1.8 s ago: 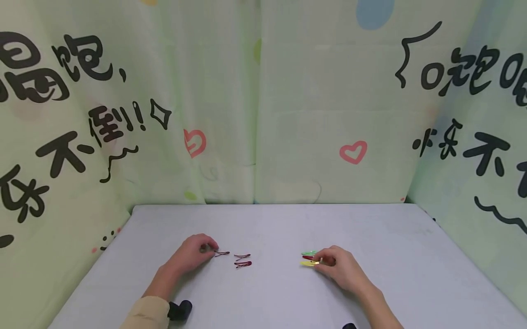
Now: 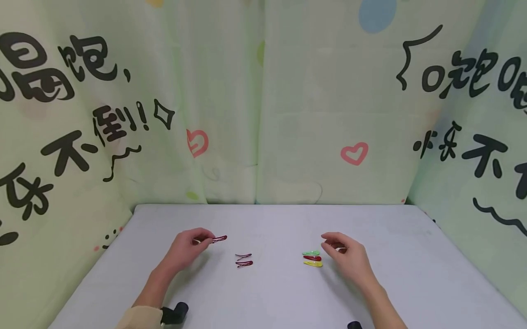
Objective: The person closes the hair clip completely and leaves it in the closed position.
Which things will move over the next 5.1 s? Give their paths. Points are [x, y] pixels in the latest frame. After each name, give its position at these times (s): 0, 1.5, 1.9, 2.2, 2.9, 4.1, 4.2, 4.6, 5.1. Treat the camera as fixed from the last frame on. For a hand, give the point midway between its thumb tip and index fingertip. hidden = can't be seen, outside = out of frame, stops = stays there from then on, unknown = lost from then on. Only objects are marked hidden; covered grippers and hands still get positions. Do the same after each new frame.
red snap hair clip: [219, 239] [260, 239] [265, 241] stops
left hand: [222, 239] [260, 237] [266, 239] stops
right hand: [328, 239] [284, 237] [278, 239] stops

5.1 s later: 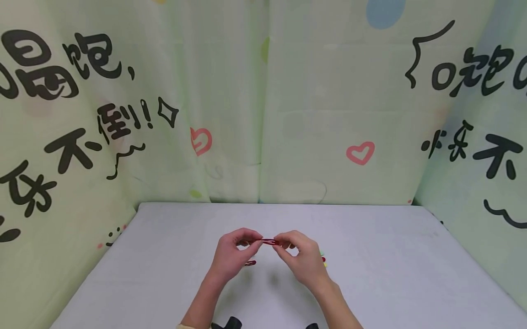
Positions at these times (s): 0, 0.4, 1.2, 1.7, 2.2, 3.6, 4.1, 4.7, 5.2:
red snap hair clip: [269, 242] [270, 244] [280, 250] [289, 257] [301, 260] [315, 268] stops
red snap hair clip: [248, 256] [248, 256] [248, 256] [248, 256] [248, 256] [247, 255] [243, 248] [237, 242] [236, 239]
left hand: [269, 239] [267, 241] [253, 246] [248, 249] [246, 250] [248, 252] [244, 248] [238, 241] [238, 237]
right hand: [281, 243] [282, 245] [290, 250] [301, 255] [311, 259] [327, 266] [328, 258] [326, 248] [325, 242]

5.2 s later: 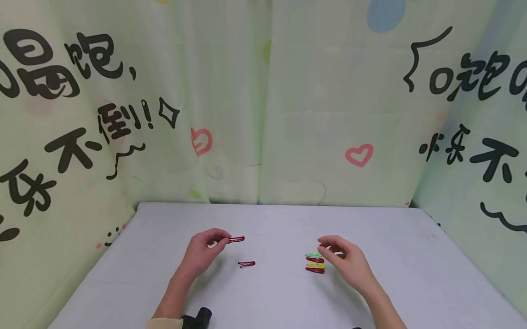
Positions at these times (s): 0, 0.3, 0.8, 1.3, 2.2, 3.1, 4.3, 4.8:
red snap hair clip: [236, 239] [240, 238] [251, 235] [260, 236] [271, 240] [271, 242] [268, 242] [273, 244]
left hand: [237, 238] [241, 236] [250, 233] [260, 233] [273, 241] [271, 242] [265, 238] [258, 242]
right hand: [324, 243] [321, 240] [306, 236] [291, 236] [283, 239] [283, 241] [280, 244] [284, 245]

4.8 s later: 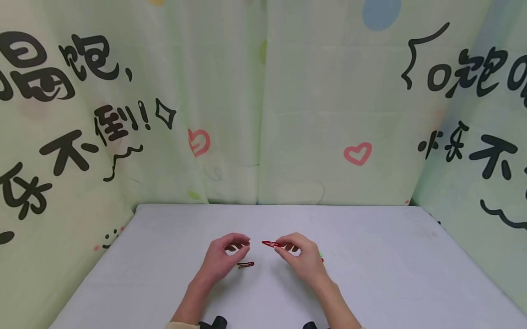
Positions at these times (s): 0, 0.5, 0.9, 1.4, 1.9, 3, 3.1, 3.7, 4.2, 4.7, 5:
red snap hair clip: [272, 244] [277, 244] [283, 244] [288, 247] [289, 252] stops
red snap hair clip: [245, 265] [245, 265] [245, 265] [245, 265] [245, 265] [246, 263] [246, 263] [243, 256] [244, 251] [254, 245] [264, 248]
left hand: [257, 242] [251, 245] [250, 250] [246, 258] [247, 261] [247, 261] [247, 261] [245, 255] [247, 250] [256, 244] [265, 244]
right hand: [283, 245] [289, 245] [295, 245] [299, 247] [301, 250] [302, 243] [302, 242] [304, 234] [308, 233] [299, 235] [288, 238]

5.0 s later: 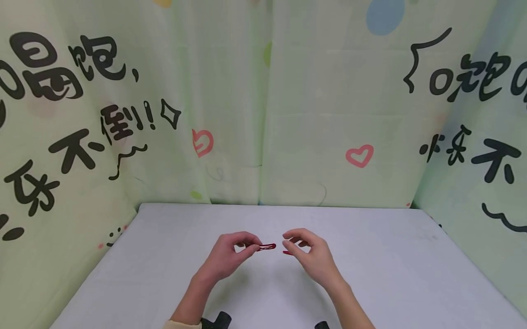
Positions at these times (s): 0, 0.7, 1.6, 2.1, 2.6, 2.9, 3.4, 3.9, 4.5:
red snap hair clip: [267, 247] [272, 248] [272, 248] [272, 246] [271, 245] [272, 246] [278, 247] [283, 254] [289, 258]
left hand: [267, 244] [274, 245] [274, 245] [272, 245] [271, 242] [272, 243] [270, 240] [256, 245] [246, 246]
right hand: [290, 238] [284, 245] [285, 246] [284, 247] [282, 247] [282, 246] [289, 248] [294, 253] [299, 256]

